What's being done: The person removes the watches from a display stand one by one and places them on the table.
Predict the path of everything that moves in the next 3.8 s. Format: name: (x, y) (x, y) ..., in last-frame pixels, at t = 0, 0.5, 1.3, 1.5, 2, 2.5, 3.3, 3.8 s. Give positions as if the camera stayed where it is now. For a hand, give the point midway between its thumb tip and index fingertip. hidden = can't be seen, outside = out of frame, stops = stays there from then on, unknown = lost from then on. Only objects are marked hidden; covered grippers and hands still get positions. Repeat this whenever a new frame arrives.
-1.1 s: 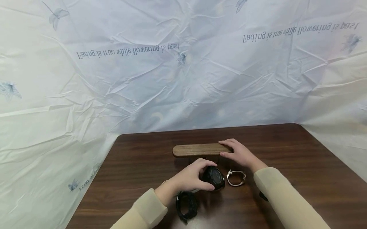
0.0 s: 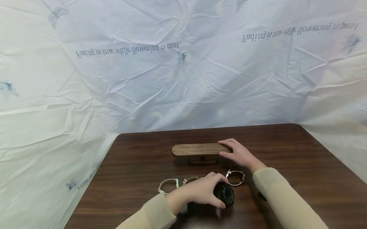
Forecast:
chunky black watch with large round face: (224, 194) (226, 202) (229, 204) (230, 205) (232, 206) (233, 205) (233, 206) hidden
left hand: (229, 197) (235, 205) stops

